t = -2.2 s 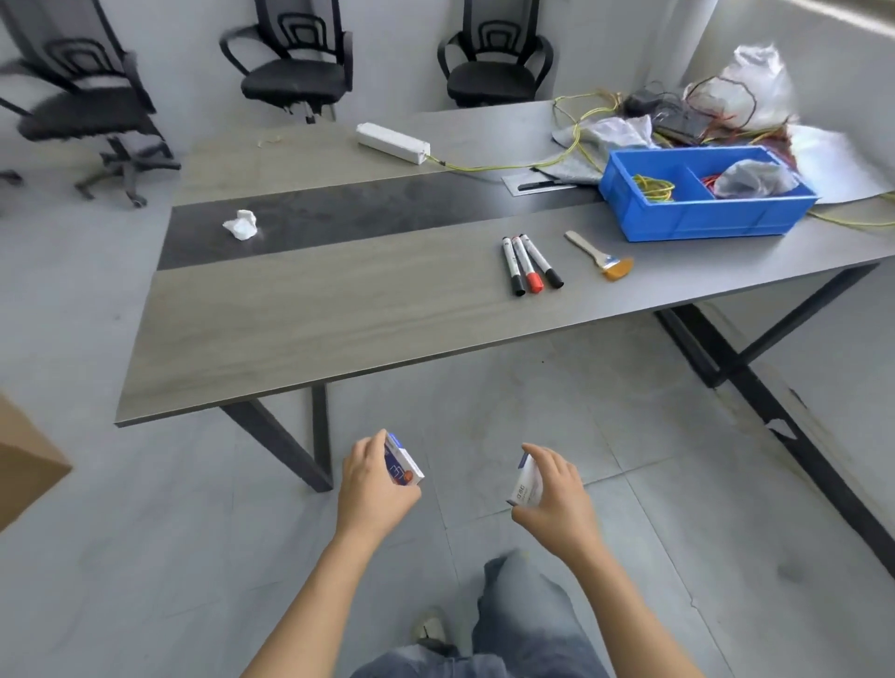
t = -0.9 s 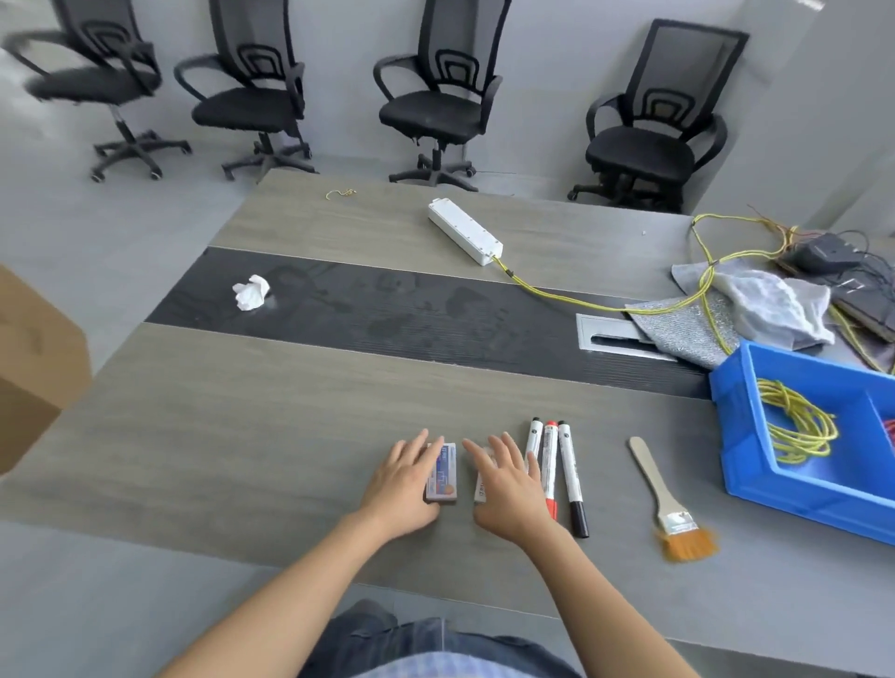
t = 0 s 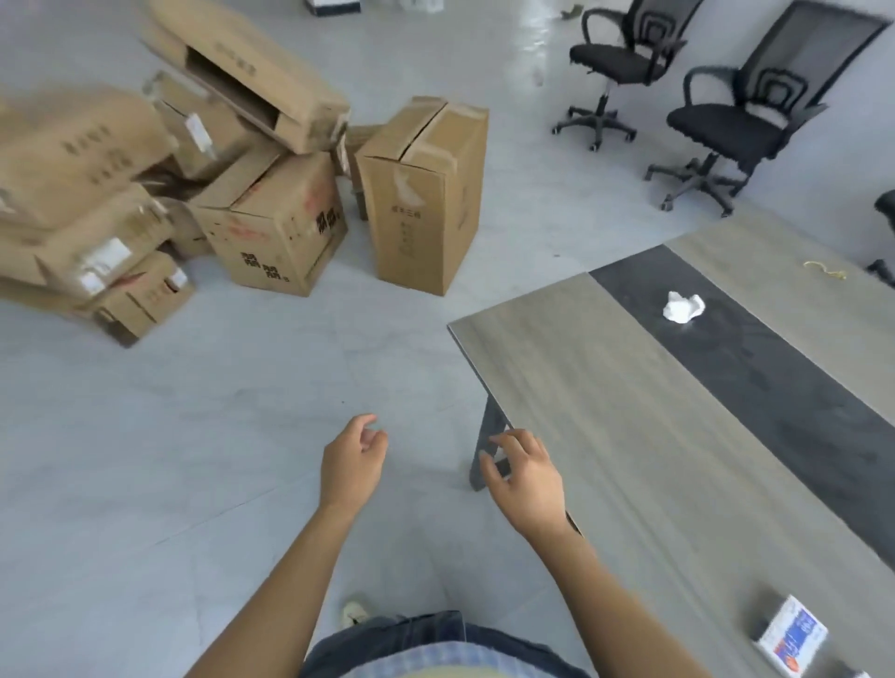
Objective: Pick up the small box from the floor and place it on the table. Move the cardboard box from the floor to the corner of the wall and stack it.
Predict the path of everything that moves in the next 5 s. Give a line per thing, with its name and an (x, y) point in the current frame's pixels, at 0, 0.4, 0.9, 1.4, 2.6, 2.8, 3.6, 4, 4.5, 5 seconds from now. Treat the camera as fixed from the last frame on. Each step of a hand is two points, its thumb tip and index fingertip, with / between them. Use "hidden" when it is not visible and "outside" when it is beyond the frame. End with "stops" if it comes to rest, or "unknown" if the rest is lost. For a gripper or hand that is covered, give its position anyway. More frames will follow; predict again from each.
tall cardboard box with torn tape marks: (424, 193) (424, 193) (424, 193) (424, 193) (424, 193) (424, 193) (440, 186) (438, 178) (431, 180) (426, 169)
left hand: (378, 434)/(375, 417) (118, 432)/(126, 422) (184, 347)/(189, 344) (255, 232)/(257, 233) (326, 115)/(331, 121) (355, 111)/(356, 117) (382, 150)/(385, 141) (390, 141)/(385, 137) (409, 148)/(395, 138) (363, 105)/(368, 109)
right hand: (482, 453)/(489, 444) (283, 389)/(292, 379) (308, 315)/(314, 310) (350, 231)/(355, 232) (389, 133)/(396, 138) (406, 127)/(412, 132) (416, 139)/(416, 144) (440, 123)/(450, 117) (445, 126)/(450, 128) (444, 120)/(445, 123)

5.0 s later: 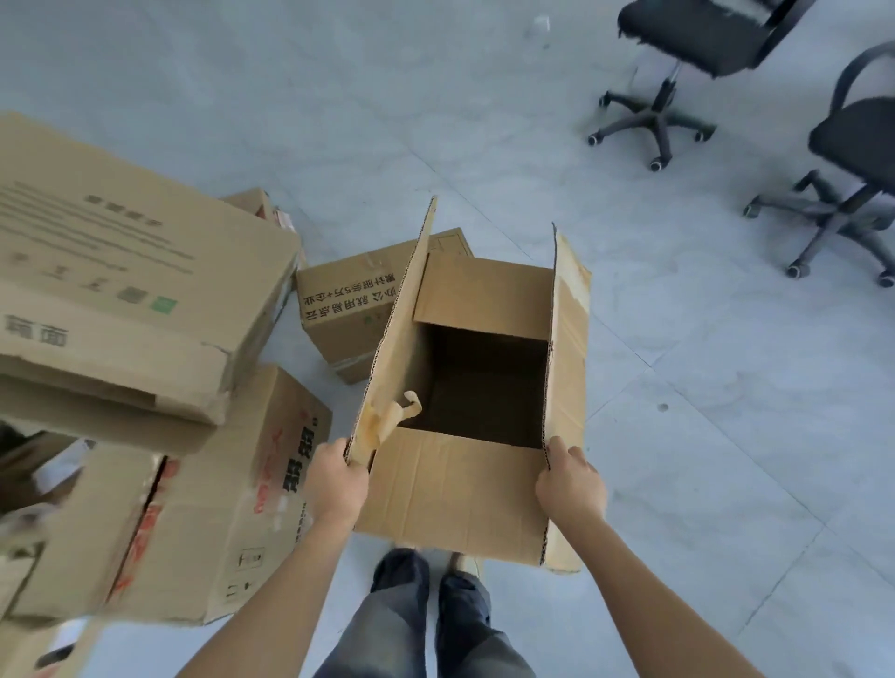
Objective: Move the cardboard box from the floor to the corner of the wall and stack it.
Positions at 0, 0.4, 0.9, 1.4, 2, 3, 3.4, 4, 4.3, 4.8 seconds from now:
tall cardboard box with torn tape marks: (473, 405) (452, 425) (474, 476) (456, 647) outside hidden hidden hidden hidden hidden
left hand: (345, 459)/(358, 461) (324, 565)/(336, 567) outside outside unknown
right hand: (559, 465)/(552, 447) (577, 511)/(568, 499) (638, 635)/(626, 625) outside outside unknown

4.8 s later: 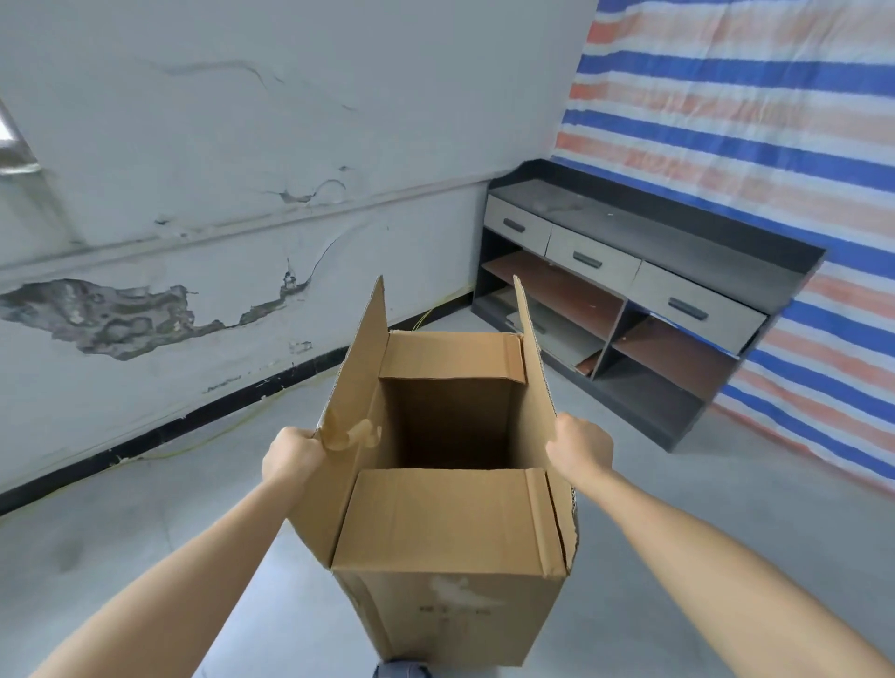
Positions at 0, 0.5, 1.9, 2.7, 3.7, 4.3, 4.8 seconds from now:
tall cardboard box with torn tape marks: (447, 496) (465, 395) (483, 285) (488, 267) (487, 271) (489, 264) (480, 279)
left hand: (314, 455)/(331, 457) (366, 337)/(378, 340) (435, 241)/(441, 237) (479, 236)/(481, 241) (510, 274)/(486, 279) (517, 274)/(500, 282) (468, 272)/(465, 278)
right hand: (564, 429)/(561, 433) (546, 319)/(546, 322) (527, 217)/(526, 218) (535, 225)/(532, 220) (533, 270)/(529, 266) (544, 255)/(531, 253) (500, 244)/(492, 244)

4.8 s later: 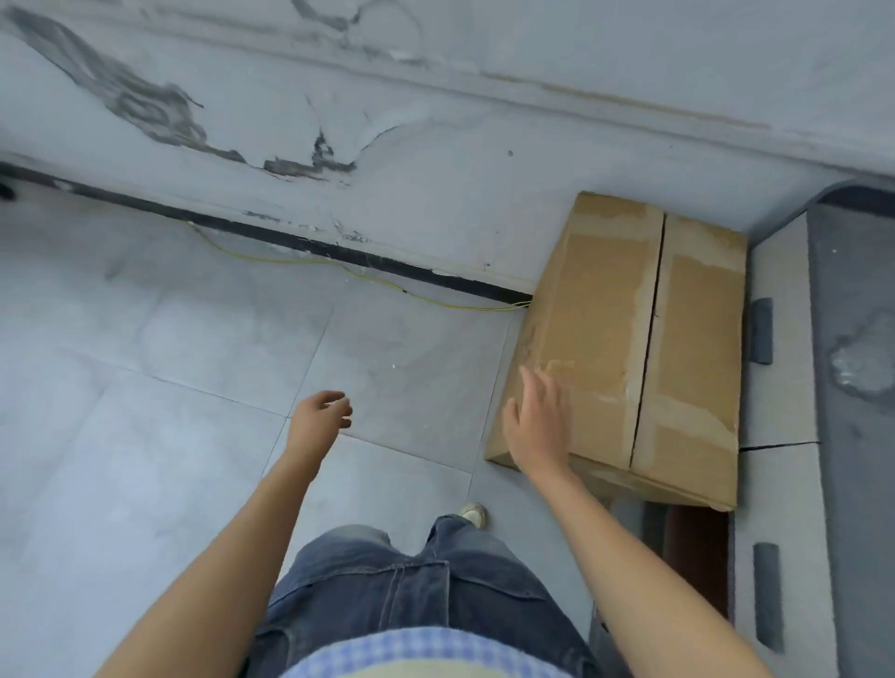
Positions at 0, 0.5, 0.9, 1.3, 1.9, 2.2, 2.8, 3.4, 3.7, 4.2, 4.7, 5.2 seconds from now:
left hand: (344, 406)/(349, 401) outside outside outside outside outside outside unknown
right hand: (516, 400)/(522, 374) (157, 483)/(180, 452) outside outside outside outside outside outside unknown

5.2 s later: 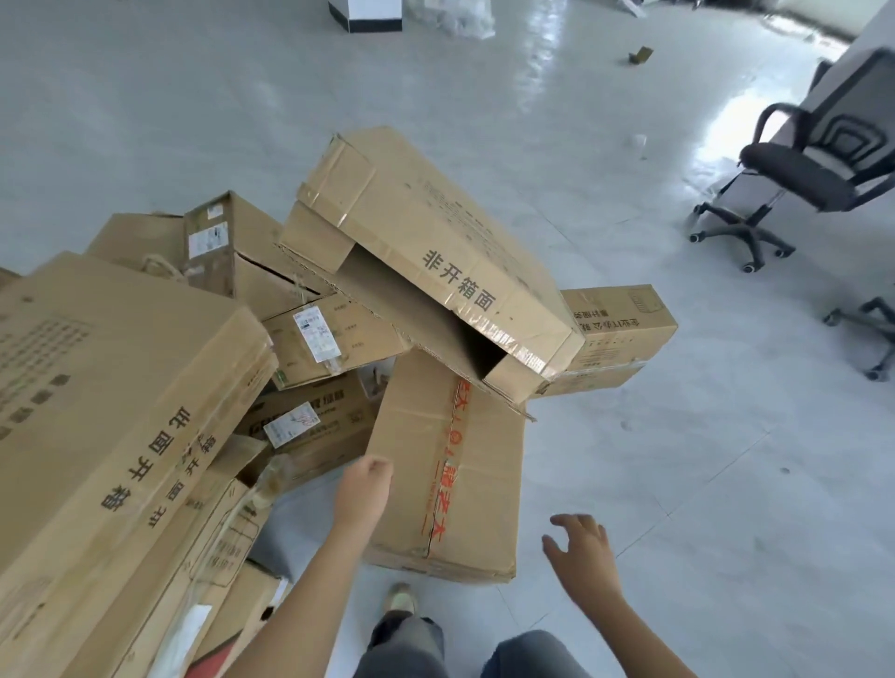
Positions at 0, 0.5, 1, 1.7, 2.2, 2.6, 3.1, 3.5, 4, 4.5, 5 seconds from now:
long narrow cardboard box with black lettering: (434, 266) (433, 259) (426, 264) (427, 264) (511, 225) (556, 241) (539, 330) (460, 566) outside hidden hidden
left hand: (386, 467)/(399, 480) (369, 386)/(389, 350) (373, 354)/(390, 342) (376, 340)/(384, 328) (458, 217)/(450, 222) (518, 210)/(513, 212) (644, 427)/(631, 382) outside unknown
right hand: (547, 529)/(551, 510) (506, 348)/(517, 325) (493, 363)/(501, 311) (511, 300)/(504, 271) (604, 135)/(591, 127) (698, 133)/(685, 136) (877, 229)/(844, 203) (810, 676)/(761, 652) unknown

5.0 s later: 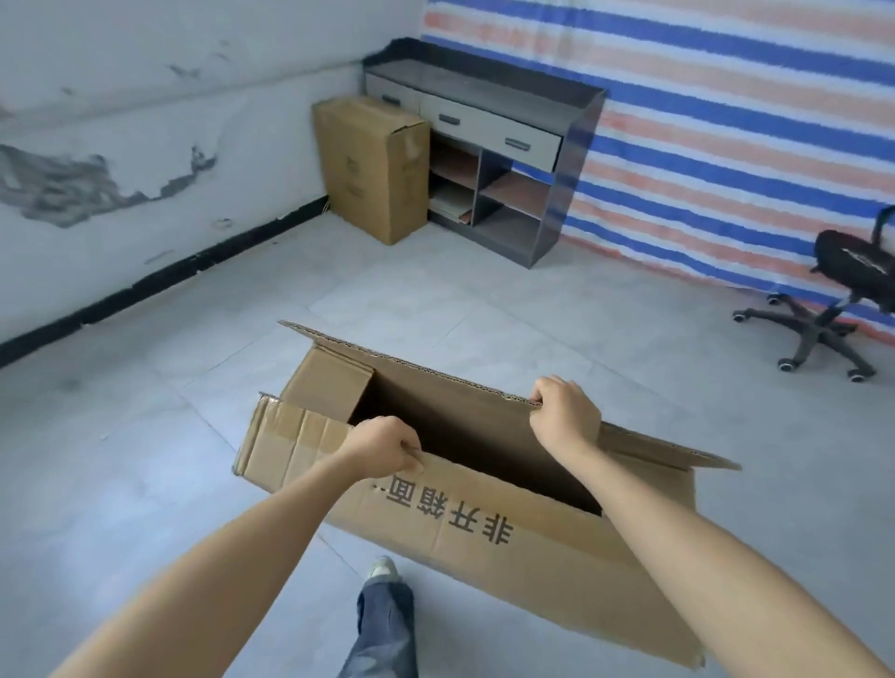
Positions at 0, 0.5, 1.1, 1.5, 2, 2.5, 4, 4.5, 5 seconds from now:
long narrow cardboard box with black lettering: (482, 489) (411, 296) (391, 180) (337, 158) (298, 126) (291, 101) (272, 113) (277, 118) (279, 140)
left hand: (420, 463)/(418, 459) (371, 283)/(372, 282) (362, 183)/(361, 185) (316, 169)/(314, 172) (284, 143)/(282, 145) (279, 128)/(277, 126) (278, 143)/(276, 148) (277, 144)/(276, 147) (291, 165)/(273, 168)
right hand: (551, 409)/(534, 401) (464, 239)/(457, 234) (421, 141)/(413, 139) (364, 122)/(353, 121) (326, 102)/(317, 99) (304, 91)/(295, 83) (288, 116)/(279, 112) (288, 118)/(282, 121) (313, 151)/(301, 148)

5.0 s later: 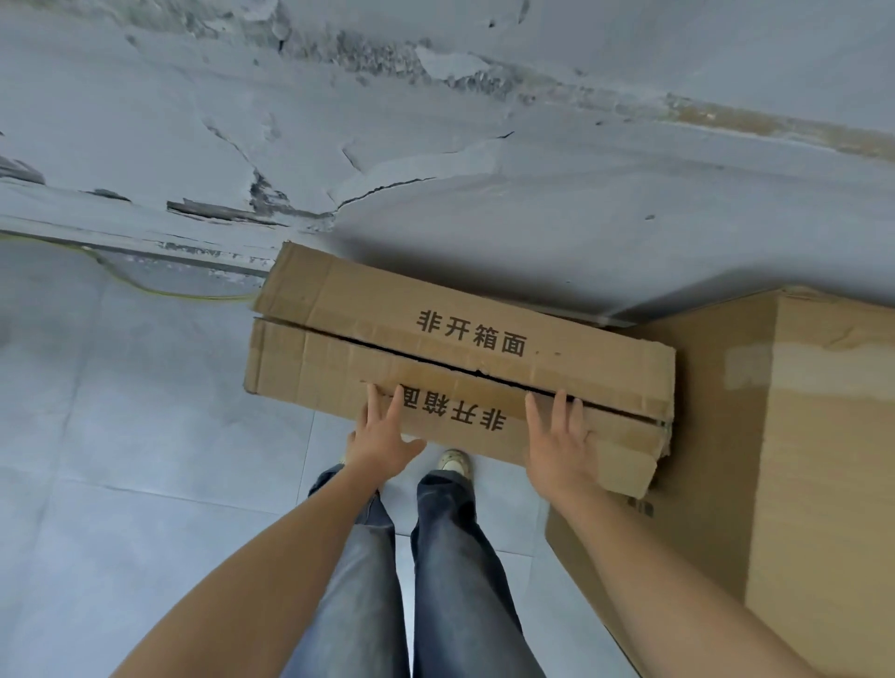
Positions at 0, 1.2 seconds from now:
long narrow cardboard box with black lettering: (461, 370) (469, 495)
left hand: (425, 436)/(398, 380) (70, 677)/(85, 620)
right hand: (536, 445)/(533, 386) (324, 568)/(351, 532)

